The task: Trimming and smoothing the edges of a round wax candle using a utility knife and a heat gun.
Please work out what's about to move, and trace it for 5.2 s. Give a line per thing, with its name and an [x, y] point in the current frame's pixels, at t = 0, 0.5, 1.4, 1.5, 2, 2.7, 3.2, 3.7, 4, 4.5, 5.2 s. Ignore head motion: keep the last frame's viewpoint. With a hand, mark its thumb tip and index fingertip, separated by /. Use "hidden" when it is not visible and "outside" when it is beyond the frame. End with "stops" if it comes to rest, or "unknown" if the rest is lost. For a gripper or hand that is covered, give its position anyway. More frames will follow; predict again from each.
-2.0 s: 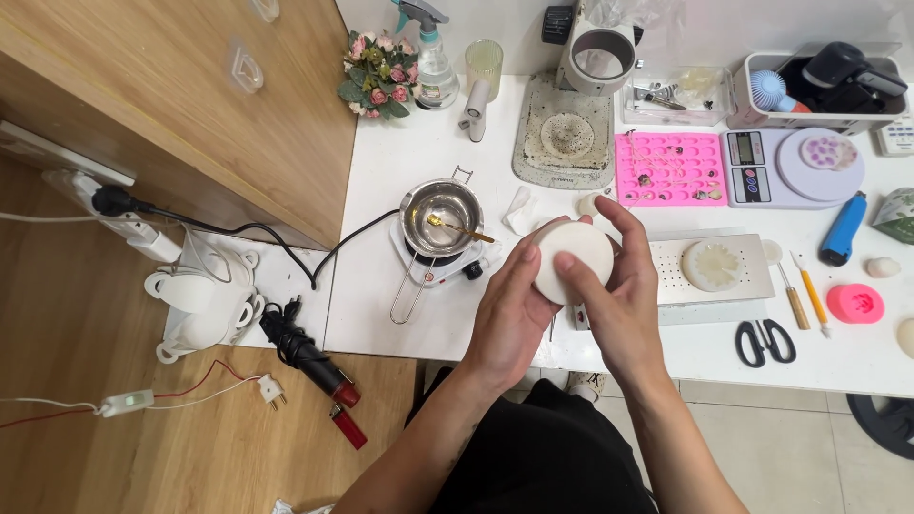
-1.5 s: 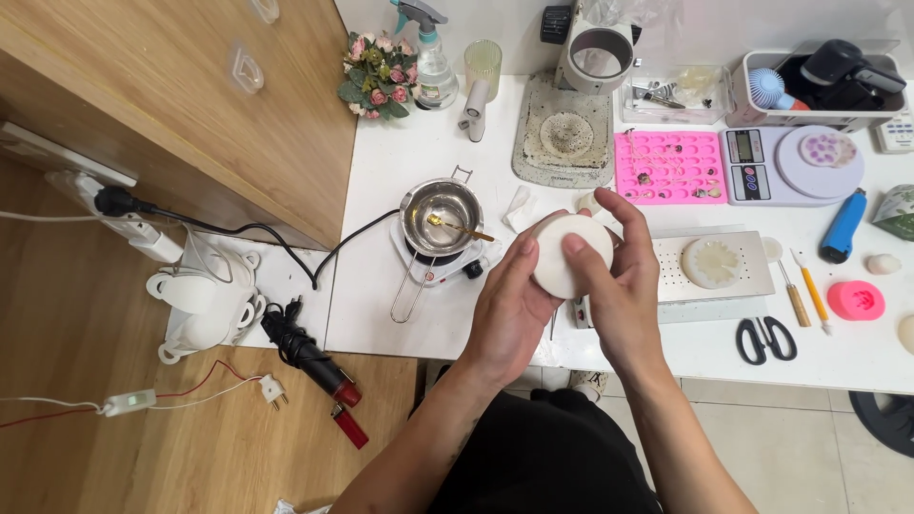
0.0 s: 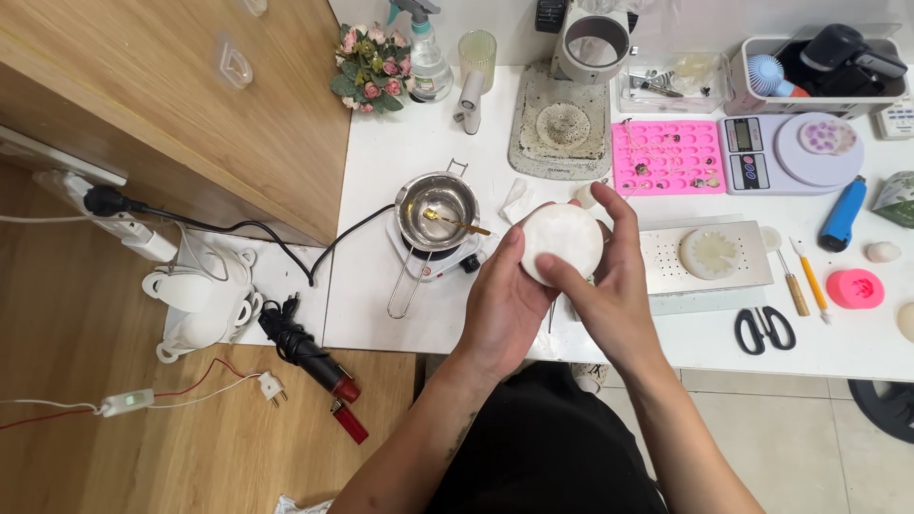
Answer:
round white wax candle disc: [560, 244] [555, 242] [561, 259] [552, 255] [499, 262] [556, 285] [647, 296] [701, 311] [676, 302] [550, 328] [398, 421]
left hand: [511, 228]/[554, 206] [504, 226]/[549, 204] [514, 239]/[561, 225] [504, 235]/[549, 221] [455, 246]/[498, 228] [521, 265]/[565, 255] [621, 277]/[652, 260] [669, 293]/[698, 278] [643, 291]/[667, 267] [513, 330]/[536, 301] [357, 436]/[381, 392]
right hand: [544, 259]/[592, 183] [551, 266]/[594, 179] [540, 256]/[583, 191] [539, 274]/[581, 196] [601, 257]/[584, 253] [554, 355]/[584, 278] [639, 365]/[673, 288] [718, 372]/[738, 291] outside [677, 386]/[650, 377] [471, 146]/[501, 100]

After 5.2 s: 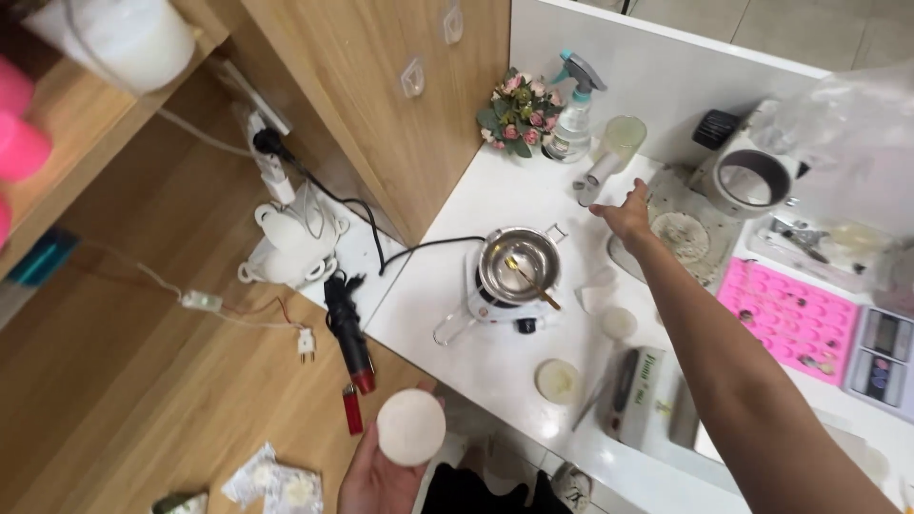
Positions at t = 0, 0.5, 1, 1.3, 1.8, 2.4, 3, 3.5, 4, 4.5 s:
round white wax candle disc: [410, 427] [393, 391] [489, 337] [590, 365] [720, 440] [668, 394] [628, 301] [609, 293] [577, 293] [573, 300]
grey handheld air blower: [596, 178] [606, 165] [691, 321] [829, 513] outside outside [716, 463] [652, 433] [593, 431] [608, 450]
left hand: [370, 420]/[407, 393] [350, 379]/[386, 361] [452, 313]/[493, 300] [554, 333]/[608, 330] [681, 400]/[731, 393] [630, 361]/[672, 347] [603, 258]/[656, 257] [590, 254]/[640, 258] [554, 254]/[605, 266] [556, 262]/[604, 275]
right hand: [591, 208]/[641, 179] [593, 176]/[613, 168] [716, 315]/[662, 297] [798, 447]/[750, 409] outside outside [644, 414]/[679, 399] [608, 402]/[643, 391] [564, 406]/[596, 388] [587, 423]/[613, 411]

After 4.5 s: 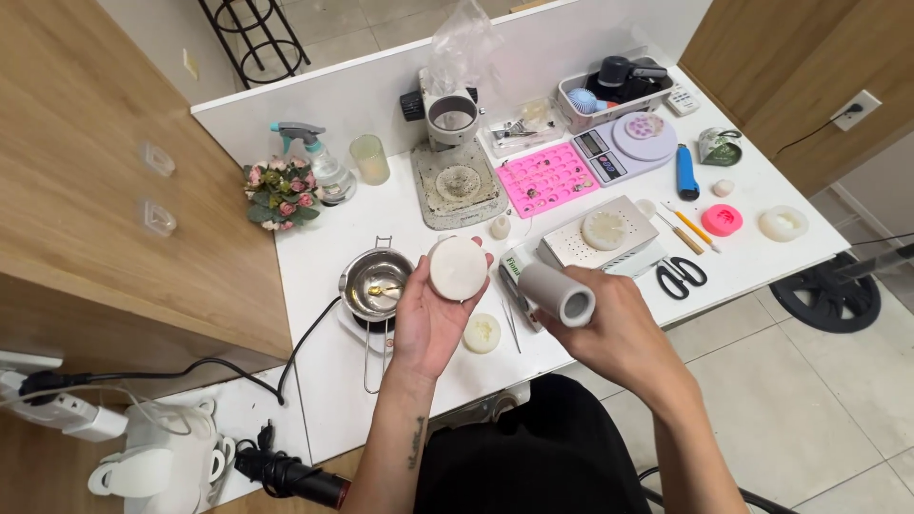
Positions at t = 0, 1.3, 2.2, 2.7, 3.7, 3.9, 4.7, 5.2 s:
round white wax candle disc: [457, 268] [459, 273] [465, 277] [464, 282] [480, 279] [485, 279] [477, 273] [509, 287]
grey handheld air blower: [556, 296] [553, 300] [545, 317] [548, 318] [550, 317] [557, 316] [538, 319] [581, 280]
left hand: [422, 256]/[457, 235] [415, 260]/[464, 241] [438, 260]/[467, 247] [435, 260]/[468, 249] [450, 267]/[479, 252] [453, 268]/[483, 251] [458, 275]/[476, 252] [473, 275]/[501, 269]
right hand: [540, 319]/[544, 298] [532, 321]/[545, 303] [523, 340]/[532, 318] [525, 341]/[539, 324] [528, 343]/[538, 324] [530, 336]/[548, 327] [520, 347]/[524, 320] [538, 287]/[546, 275]

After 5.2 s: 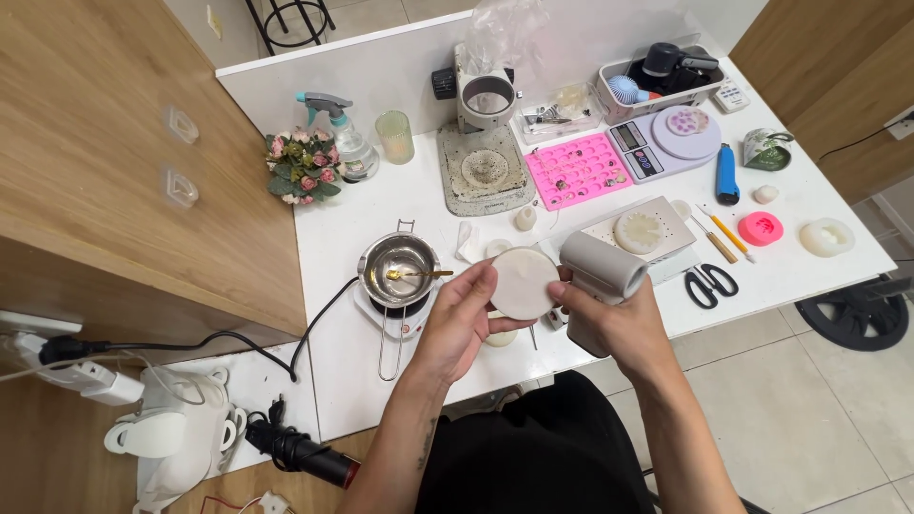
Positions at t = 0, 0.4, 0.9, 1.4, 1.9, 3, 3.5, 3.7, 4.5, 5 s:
round white wax candle disc: [523, 283] [527, 282] [532, 309] [531, 308] [531, 287] [529, 302] [532, 320] [523, 305] [532, 333] [527, 315]
left hand: [486, 268]/[515, 264] [484, 265]/[509, 266] [508, 270]/[528, 284] [515, 282]/[525, 296] [505, 277]/[519, 286] [507, 265]/[527, 276] [517, 273]/[535, 287] [508, 266]/[529, 272] [532, 287]/[540, 301] [519, 268]/[538, 280]
right hand: [553, 286]/[562, 273] [563, 284]/[574, 262] [562, 295]/[570, 269] [555, 296]/[563, 275] [550, 315]/[565, 266] [556, 296]/[563, 274] stops

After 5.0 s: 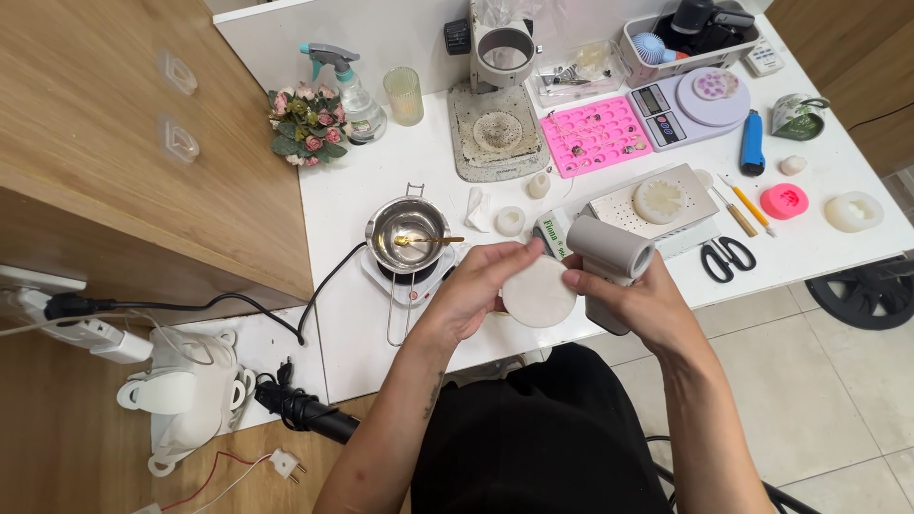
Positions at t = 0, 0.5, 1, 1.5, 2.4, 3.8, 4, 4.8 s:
round white wax candle disc: [538, 291] [538, 274] [500, 252] [492, 249] [503, 246] [489, 243] [500, 231] [521, 242]
grey handheld air blower: [610, 263] [620, 255] [577, 289] [578, 287] [569, 287] [565, 297] [583, 281] [579, 289]
left hand: [533, 243]/[551, 256] [507, 236]/[535, 243] [492, 237]/[499, 223] [494, 235]/[498, 224] [473, 225]/[499, 223] [459, 219]/[487, 217] [460, 229]/[493, 213] [488, 240]/[510, 227]
right hand: [567, 278]/[574, 248] [577, 263]/[584, 245] [541, 313]/[553, 283] [542, 308]/[554, 283] [539, 308]/[555, 286] [538, 316]/[554, 304] [546, 298]/[560, 278] [547, 305]/[559, 259]

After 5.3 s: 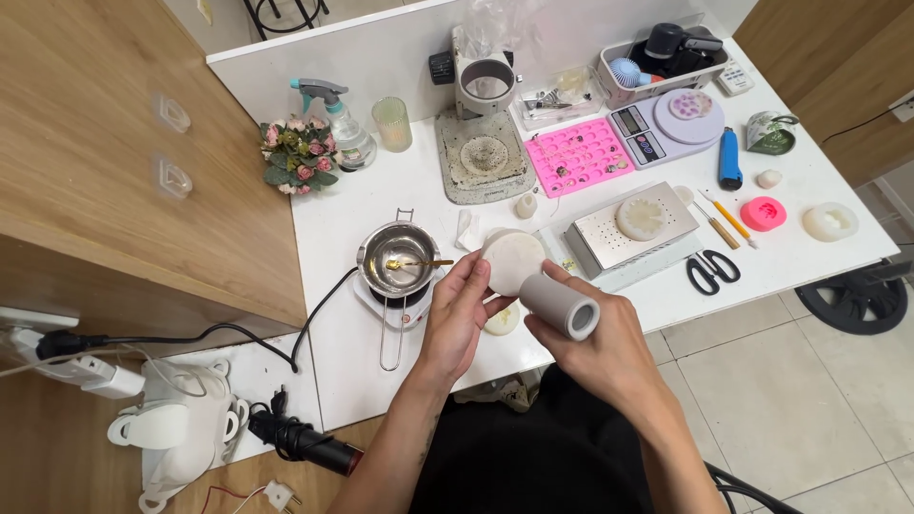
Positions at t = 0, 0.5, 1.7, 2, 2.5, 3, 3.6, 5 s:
round white wax candle disc: [511, 263] [513, 267] [495, 271] [489, 281] [487, 263] [493, 274] [500, 269] [503, 271]
grey handheld air blower: [558, 307] [557, 289] [536, 300] [523, 314] [533, 309] [535, 308] stops
left hand: [479, 261]/[500, 247] [483, 267]/[503, 254] [467, 252]/[490, 249] [471, 252]/[489, 252] [459, 246]/[475, 241] [471, 247]/[492, 245] [480, 251]/[501, 246] [476, 241]/[499, 242]
right hand: [528, 322]/[542, 269] [524, 304]/[537, 293] [507, 319]/[519, 285] [501, 334]/[512, 268] [507, 324]/[526, 271] [507, 323]/[523, 265] [511, 319]/[522, 284] [509, 312]/[532, 259]

